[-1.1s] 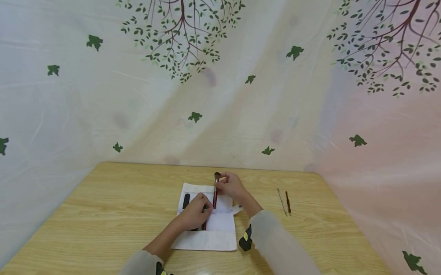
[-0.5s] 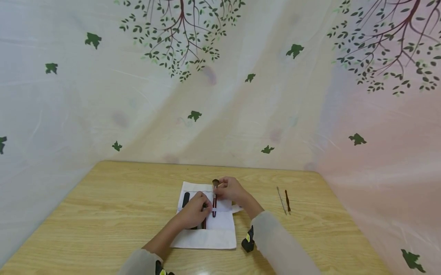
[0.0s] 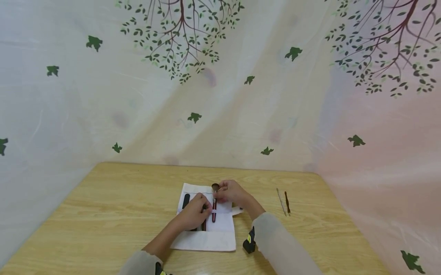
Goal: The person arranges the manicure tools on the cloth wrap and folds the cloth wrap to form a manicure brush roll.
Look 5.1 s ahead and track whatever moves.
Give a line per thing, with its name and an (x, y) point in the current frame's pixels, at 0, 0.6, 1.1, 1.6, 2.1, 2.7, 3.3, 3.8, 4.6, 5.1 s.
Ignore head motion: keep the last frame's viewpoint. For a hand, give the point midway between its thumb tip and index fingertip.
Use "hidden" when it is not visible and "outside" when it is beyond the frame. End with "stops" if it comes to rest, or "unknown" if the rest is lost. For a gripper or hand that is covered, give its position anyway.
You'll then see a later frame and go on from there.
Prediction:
red-handled fluffy brush: (214, 202) (215, 205) (215, 210) (214, 214) (214, 214) (214, 219) stops
left hand: (211, 210) (211, 210) (211, 210) (211, 210) (211, 210) (213, 208) (221, 206) (222, 212) stops
right hand: (216, 193) (217, 195) (215, 196) (217, 201) (216, 203) (225, 194) (257, 186) (281, 186) (287, 191) (285, 192)

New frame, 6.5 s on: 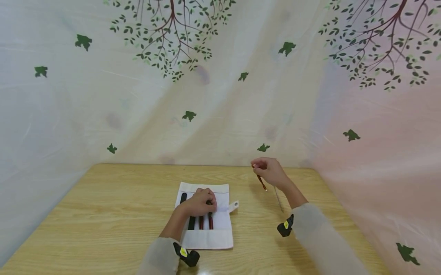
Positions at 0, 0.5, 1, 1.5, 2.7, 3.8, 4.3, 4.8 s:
thin dark red manicure tool: (260, 179) (236, 181) (224, 187) (220, 194) (219, 193) (218, 198) (217, 205) (217, 212)
right hand: (253, 167) (231, 169) (224, 173) (222, 181) (220, 181) (218, 185) (217, 190) (219, 196)

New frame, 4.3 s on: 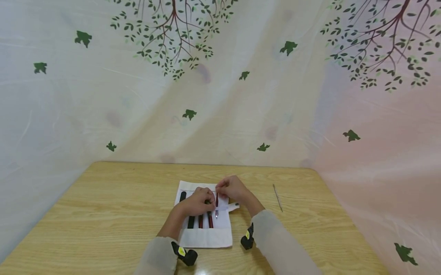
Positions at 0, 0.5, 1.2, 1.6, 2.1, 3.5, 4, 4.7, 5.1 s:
thin dark red manicure tool: (217, 204) (217, 211) (217, 216) stops
silver metal cuticle pusher: (278, 197) (278, 197) (278, 197) (278, 197) (278, 197) (277, 197) (267, 192) (238, 184) (227, 184)
right hand: (217, 189) (218, 195) (218, 202) (219, 201) (237, 188) (272, 191) (262, 184) (236, 169) (227, 168)

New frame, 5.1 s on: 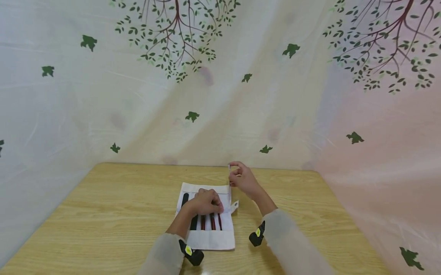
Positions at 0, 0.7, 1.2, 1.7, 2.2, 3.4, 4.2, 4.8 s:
red-handled fluffy brush: (212, 219) (212, 219) (212, 219) (212, 219) (212, 219) (212, 219) (212, 219) (216, 205)
thin dark red manicure tool: (220, 221) (220, 221) (220, 221) (220, 221) (220, 221) (220, 221) (220, 221) (221, 206)
silver metal cuticle pusher: (230, 186) (226, 194) (226, 202) (227, 208) (227, 208) (229, 213) (229, 213) (227, 202)
left hand: (222, 210) (222, 210) (223, 211) (223, 210) (223, 205) (224, 204) (215, 188) (212, 188)
right hand: (229, 170) (227, 181) (225, 189) (227, 196) (227, 195) (231, 188) (225, 196) (212, 230)

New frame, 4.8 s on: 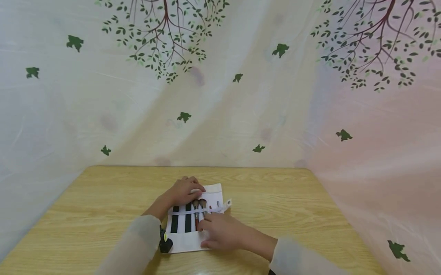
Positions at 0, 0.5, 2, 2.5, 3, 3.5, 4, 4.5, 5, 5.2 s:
white cloth wrap: (197, 218) (195, 221) (209, 217) (210, 216) (211, 218) (214, 218) (215, 217) (215, 210) stops
red-handled fluffy brush: (204, 209) (203, 211) (210, 207) (212, 206) (212, 207) (216, 209) (216, 209) (217, 209) hidden hidden
thin dark red manicure tool: (211, 210) (210, 211) (216, 202) (216, 200) (217, 201) (221, 203) (221, 204) (221, 204) hidden hidden
silver metal cuticle pusher: (219, 207) (217, 206) (215, 197) (213, 195) (214, 195) (219, 198) stops
left hand: (204, 192) (196, 193) (193, 221) (197, 224) (193, 230) (190, 232) (187, 226) (182, 220) (184, 207) (183, 206)
right hand: (202, 237) (210, 238) (225, 233) (231, 229) (232, 230) (235, 234) (242, 227) (242, 222) (243, 209) (242, 204)

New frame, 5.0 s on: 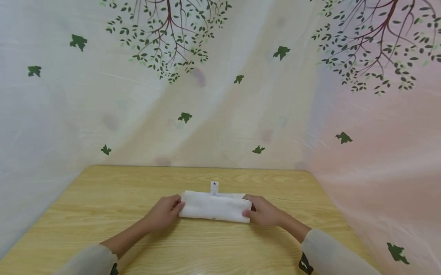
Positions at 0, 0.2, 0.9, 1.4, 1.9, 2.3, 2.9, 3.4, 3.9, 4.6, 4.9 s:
left hand: (183, 207) (183, 205) (186, 202) (201, 215) (201, 213) (201, 209) (198, 204) (196, 196) (195, 198) (206, 202) (206, 202)
right hand: (242, 210) (241, 205) (240, 206) (236, 215) (237, 214) (235, 210) (233, 207) (234, 200) (235, 199) (235, 200) (227, 196)

